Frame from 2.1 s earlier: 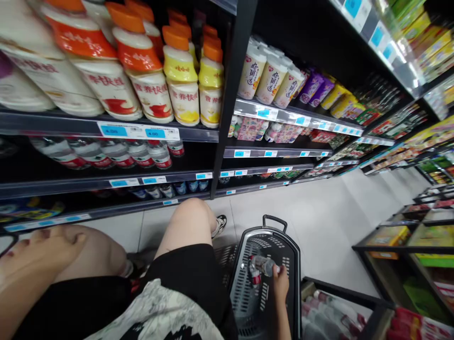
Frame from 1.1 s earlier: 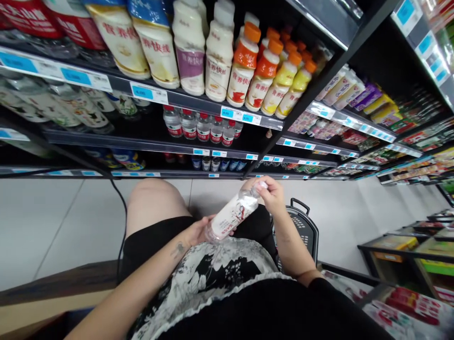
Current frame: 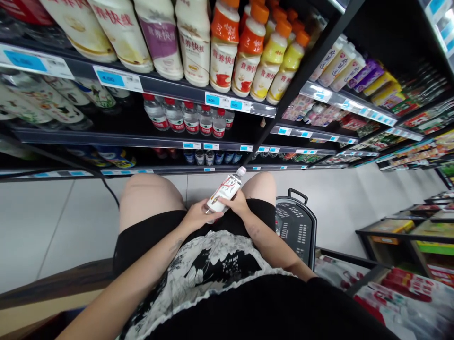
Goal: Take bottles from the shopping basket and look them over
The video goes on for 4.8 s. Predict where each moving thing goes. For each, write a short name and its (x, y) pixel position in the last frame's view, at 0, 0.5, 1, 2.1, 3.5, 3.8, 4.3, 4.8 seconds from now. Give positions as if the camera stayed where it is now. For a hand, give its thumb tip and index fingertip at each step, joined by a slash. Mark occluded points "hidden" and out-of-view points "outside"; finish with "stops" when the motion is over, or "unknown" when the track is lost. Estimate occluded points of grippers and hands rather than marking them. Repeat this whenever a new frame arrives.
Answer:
clear bottle with white label and pale cap: (224, 193) (233, 197) (233, 195) (224, 193) (224, 194) (224, 194) (224, 194) (241, 198)
left hand: (223, 214)/(218, 205) (234, 221)/(232, 208) (237, 218)/(234, 207) (232, 214)/(228, 205) (232, 214)/(228, 205) (232, 214)/(228, 205) (232, 214)/(228, 204) (232, 220)/(237, 223)
right hand: (218, 199)/(225, 187) (226, 205)/(224, 197) (226, 196)/(227, 193) (238, 176)/(218, 183) (237, 178)/(218, 183) (237, 178)/(218, 182) (238, 179)/(218, 182) (253, 180)/(238, 188)

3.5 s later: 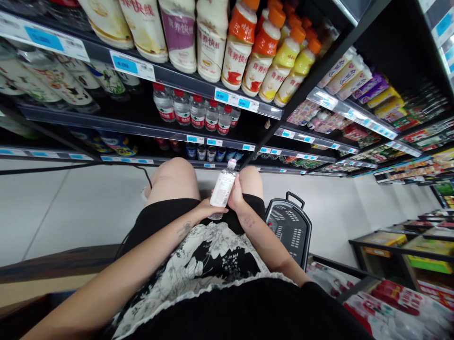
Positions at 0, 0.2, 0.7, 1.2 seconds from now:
clear bottle with white label and pale cap: (223, 190) (223, 190) (224, 190) (240, 196)
left hand: (230, 211)/(226, 202) (230, 210)/(226, 202) (230, 211)/(226, 201) (229, 216)/(234, 219)
right hand: (238, 176)/(218, 178) (238, 176)/(218, 178) (238, 176)/(219, 178) (253, 179)/(238, 185)

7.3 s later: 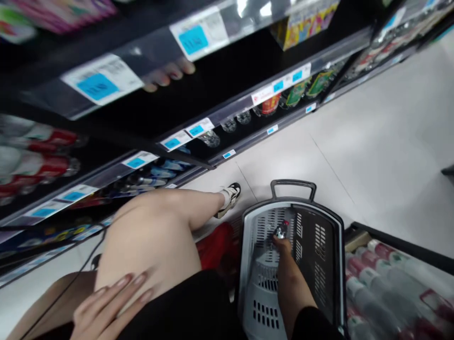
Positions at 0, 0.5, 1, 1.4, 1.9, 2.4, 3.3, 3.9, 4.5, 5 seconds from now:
small water bottle with red cap and red label: hidden hidden (268, 251) (160, 299) (57, 327) (73, 314) (80, 311) (83, 307) (77, 312) outside
left hand: outside/(146, 295) outside/(142, 306) outside/(119, 302) outside/(89, 299) (5, 318)/(48, 306) (23, 308)/(69, 290) (32, 302)/(86, 275) (25, 308)/(86, 276) (3, 334)/(70, 287) outside

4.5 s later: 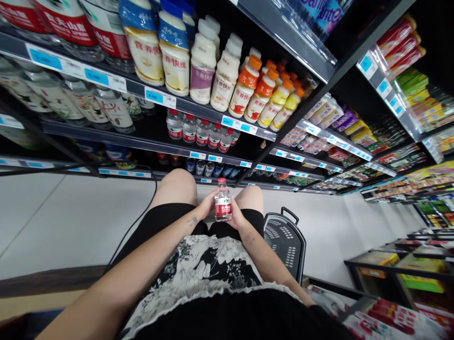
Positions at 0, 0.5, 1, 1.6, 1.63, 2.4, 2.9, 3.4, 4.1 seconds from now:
small water bottle with red cap and red label: (223, 200) (236, 203) (225, 198) (236, 202) (236, 202) (240, 208) (239, 208) (233, 197) (238, 202)
left hand: (221, 188)/(227, 190) (232, 209)/(236, 205) (232, 203)/(233, 195) (237, 210)/(240, 205) (237, 210)/(240, 205) (237, 219)/(240, 212) (236, 219)/(243, 211) (238, 202)/(237, 194) (239, 210)/(240, 197)
right hand: (233, 196)/(218, 202) (239, 197)/(227, 212) (234, 195)/(217, 203) (240, 200)/(228, 213) (240, 200)/(228, 213) (235, 210)/(228, 223) (236, 207)/(231, 222) (241, 197)/(229, 202) (242, 199)/(235, 209)

